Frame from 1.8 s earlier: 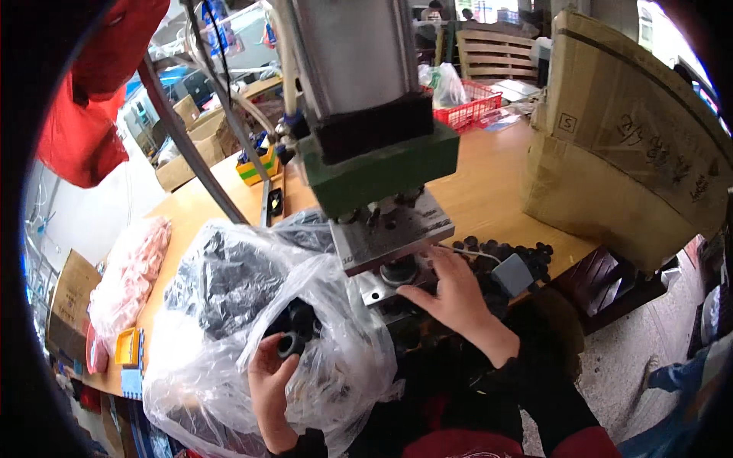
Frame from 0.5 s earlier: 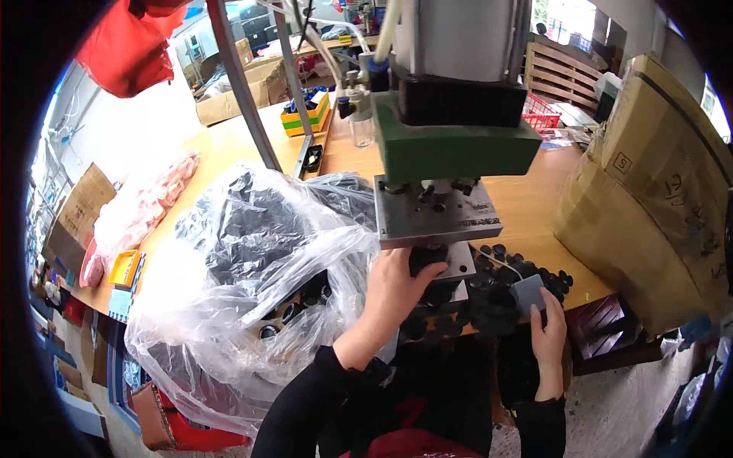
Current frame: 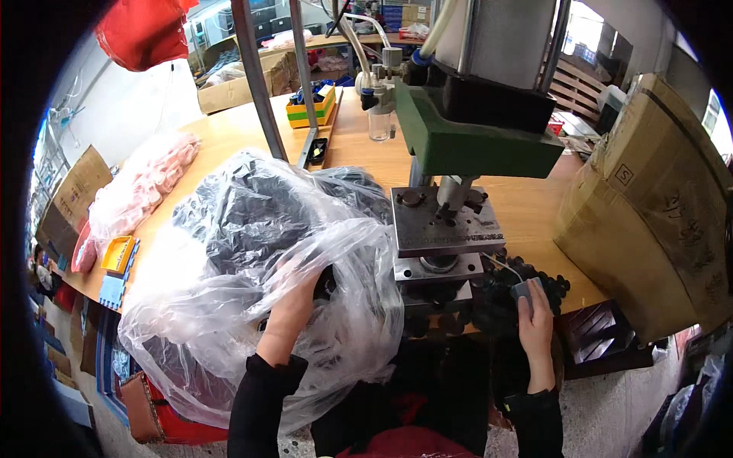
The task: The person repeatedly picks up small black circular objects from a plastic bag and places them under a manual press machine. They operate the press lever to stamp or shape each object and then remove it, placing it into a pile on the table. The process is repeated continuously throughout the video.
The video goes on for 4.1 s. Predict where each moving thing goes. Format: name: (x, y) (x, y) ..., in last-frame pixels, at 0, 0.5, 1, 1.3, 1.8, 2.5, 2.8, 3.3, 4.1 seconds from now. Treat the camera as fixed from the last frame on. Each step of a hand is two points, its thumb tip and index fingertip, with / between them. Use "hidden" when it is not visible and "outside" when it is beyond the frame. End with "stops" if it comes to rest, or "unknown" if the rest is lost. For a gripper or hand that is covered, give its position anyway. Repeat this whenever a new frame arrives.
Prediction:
black rubber wheel: (440, 261) (443, 252) (515, 333) hidden hidden hidden hidden hidden hidden
black rubber wheel: hidden (326, 306) (423, 256) (429, 253) (433, 257) (436, 253) (497, 319) hidden hidden
black rubber wheel: hidden hidden hidden hidden hidden (354, 298) (410, 258) (424, 252) (439, 253)
left hand: (310, 278)/(321, 255) (339, 325)/(333, 281) (441, 272)/(429, 233) (447, 264)/(437, 235) (314, 291)/(302, 271) (372, 324)/(357, 278) (435, 271)/(425, 241) (445, 262)/(435, 235) (306, 271)/(307, 251)
right hand: (519, 299)/(527, 282) (428, 255)/(453, 236) (504, 337)/(528, 317) (534, 343)/(554, 324) (526, 294)/(532, 279) (431, 255)/(452, 239) (494, 326)/(515, 311) (540, 370)/(560, 360) (526, 307)/(533, 291)

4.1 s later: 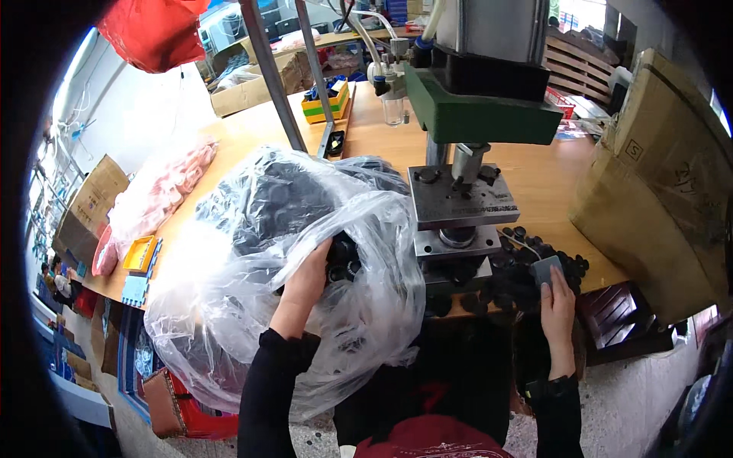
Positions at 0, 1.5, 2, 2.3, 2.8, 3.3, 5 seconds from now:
black rubber wheel: hidden hidden hidden hidden (365, 292) (381, 307) (425, 223)
left hand: (327, 256)/(328, 237) (464, 239)/(452, 214) (420, 284)/(411, 268) (342, 283)/(325, 255) (365, 314)/(356, 267) (373, 327)/(367, 279) (418, 233)/(409, 202)
right hand: (544, 285)/(551, 269) (563, 347)/(585, 331) (538, 276)/(549, 258) (539, 276)/(547, 260) (486, 262)/(505, 238) (447, 228)/(468, 210) (529, 354)/(536, 343)

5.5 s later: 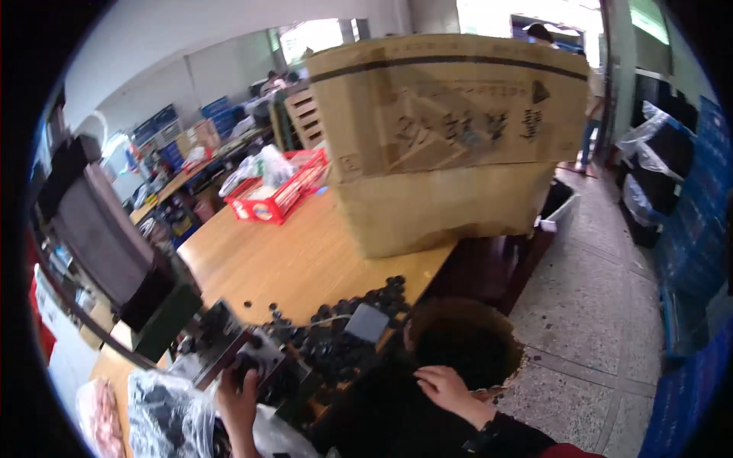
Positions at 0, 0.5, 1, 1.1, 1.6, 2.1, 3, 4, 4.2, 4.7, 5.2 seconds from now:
black rubber wheel: hidden hidden hidden hidden (252, 456) outside (257, 373) (268, 362) (268, 362) (263, 360) (346, 352)
black rubber wheel: hidden hidden hidden hidden hidden hidden hidden hidden hidden (220, 452) (250, 414)
left hand: (251, 375)/(239, 365) (267, 385)/(237, 370) (235, 432)/(223, 415) (227, 433)/(222, 416) outside/(239, 439) outside/(256, 445) (263, 377)/(241, 366) (244, 436)/(238, 433) (240, 448)/(230, 443) outside/(217, 442) (267, 426)/(238, 399)
right hand: (419, 383)/(416, 373) (365, 332)/(362, 313) (368, 332)/(367, 312) (362, 347)/(361, 325) (341, 366)/(340, 358) (257, 373)/(258, 341) (448, 349)/(456, 321) (367, 323)/(369, 305) (364, 326)/(363, 309) (251, 377)/(250, 352) (332, 371)/(336, 342)

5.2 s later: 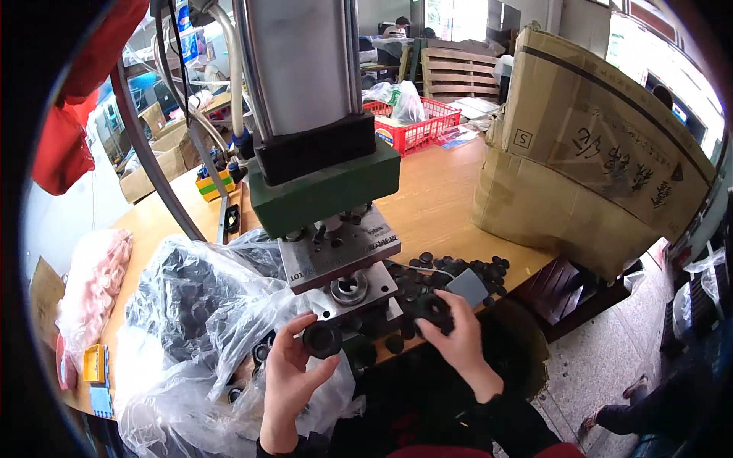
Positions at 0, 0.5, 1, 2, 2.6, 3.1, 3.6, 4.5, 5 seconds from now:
black rubber wheel: (322, 339) (337, 294) (346, 285) (351, 285) (399, 311) hidden hidden hidden hidden
black rubber wheel: hidden hidden hidden hidden (293, 370) (338, 292) (346, 285) (348, 286) (355, 282)
left hand: (335, 359)/(311, 317) (351, 303)/(328, 278) (358, 292)/(335, 271) (263, 333)/(266, 322) (300, 382)/(287, 349) (355, 301)/(332, 275) (357, 297)/(330, 274) (269, 348)/(263, 333) (294, 394)/(274, 353)
right hand: (421, 323)/(438, 295) (506, 340)/(518, 321) (468, 309)/(474, 289) (382, 305)/(390, 273) (391, 325)/(407, 287) (502, 350)/(518, 327) (459, 301)/(465, 278) (406, 306)/(405, 281) (332, 285)/(346, 268)

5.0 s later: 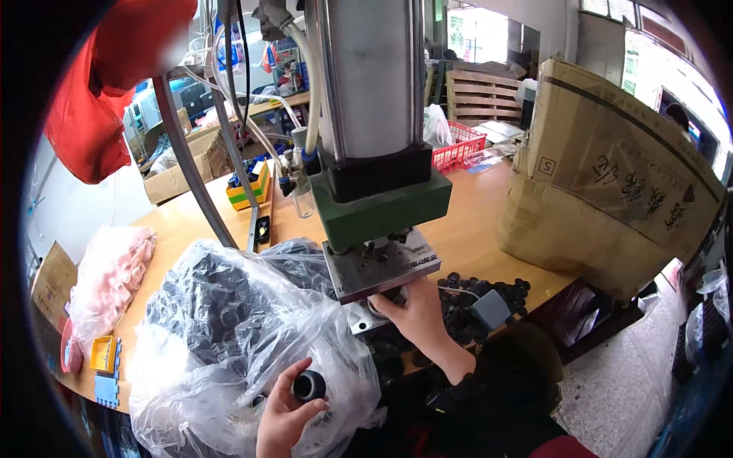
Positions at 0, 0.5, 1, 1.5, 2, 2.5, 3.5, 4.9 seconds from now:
black rubber wheel: (389, 297) (510, 359) hidden hidden hidden hidden hidden hidden
black rubber wheel: (308, 386) (368, 320) (380, 296) (383, 299) (383, 299) (390, 293) hidden hidden
black rubber wheel: hidden hidden hidden hidden hidden (290, 373) (381, 297) (382, 298)
left hand: (324, 399)/(306, 360) (382, 332)/(359, 301) (393, 304)/(370, 281) (328, 361)/(321, 356) (310, 342)/(304, 332) (293, 381)/(283, 355) (388, 304)/(369, 281) (283, 367)/(278, 348)
right hand: (369, 298)/(382, 283) (502, 365)/(518, 343) (509, 350)/(516, 332) (480, 313)/(486, 298) (467, 325)/(471, 304) (367, 298)/(384, 275) (518, 347)/(530, 329) (454, 329)/(459, 306)

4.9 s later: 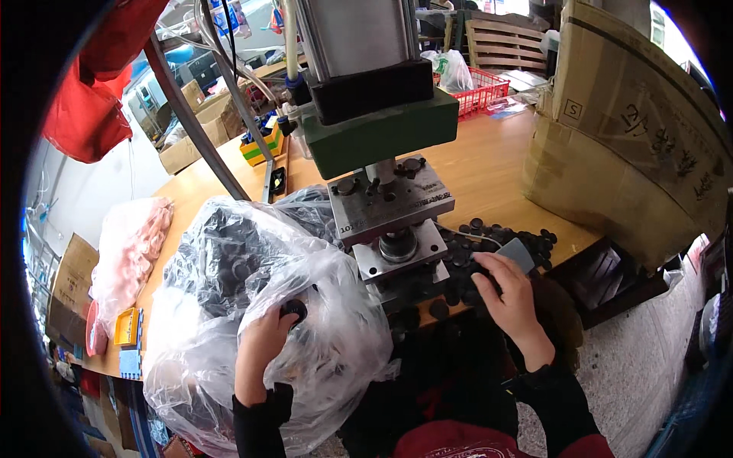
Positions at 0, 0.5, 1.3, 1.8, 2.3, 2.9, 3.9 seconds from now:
black rubber wheel: (397, 242) (420, 241) hidden hidden hidden hidden hidden
black rubber wheel: (293, 311) (355, 303) (397, 242) (401, 244) (401, 244) (400, 237) hidden
black rubber wheel: hidden hidden hidden hidden hidden (273, 349) (376, 276)
left hand: (295, 319)/(290, 299) (356, 318)/(342, 288) (407, 250)/(386, 228) (405, 295)/(385, 274) (298, 334)/(308, 316) (274, 352)/(276, 329) (397, 294)/(367, 252)
right hand: (475, 278)/(480, 253) (411, 258)/(429, 222) (537, 310)/(551, 289) (507, 263)/(514, 243) (508, 274)/(512, 253) (388, 243)/(405, 225) (536, 324)/(550, 303)

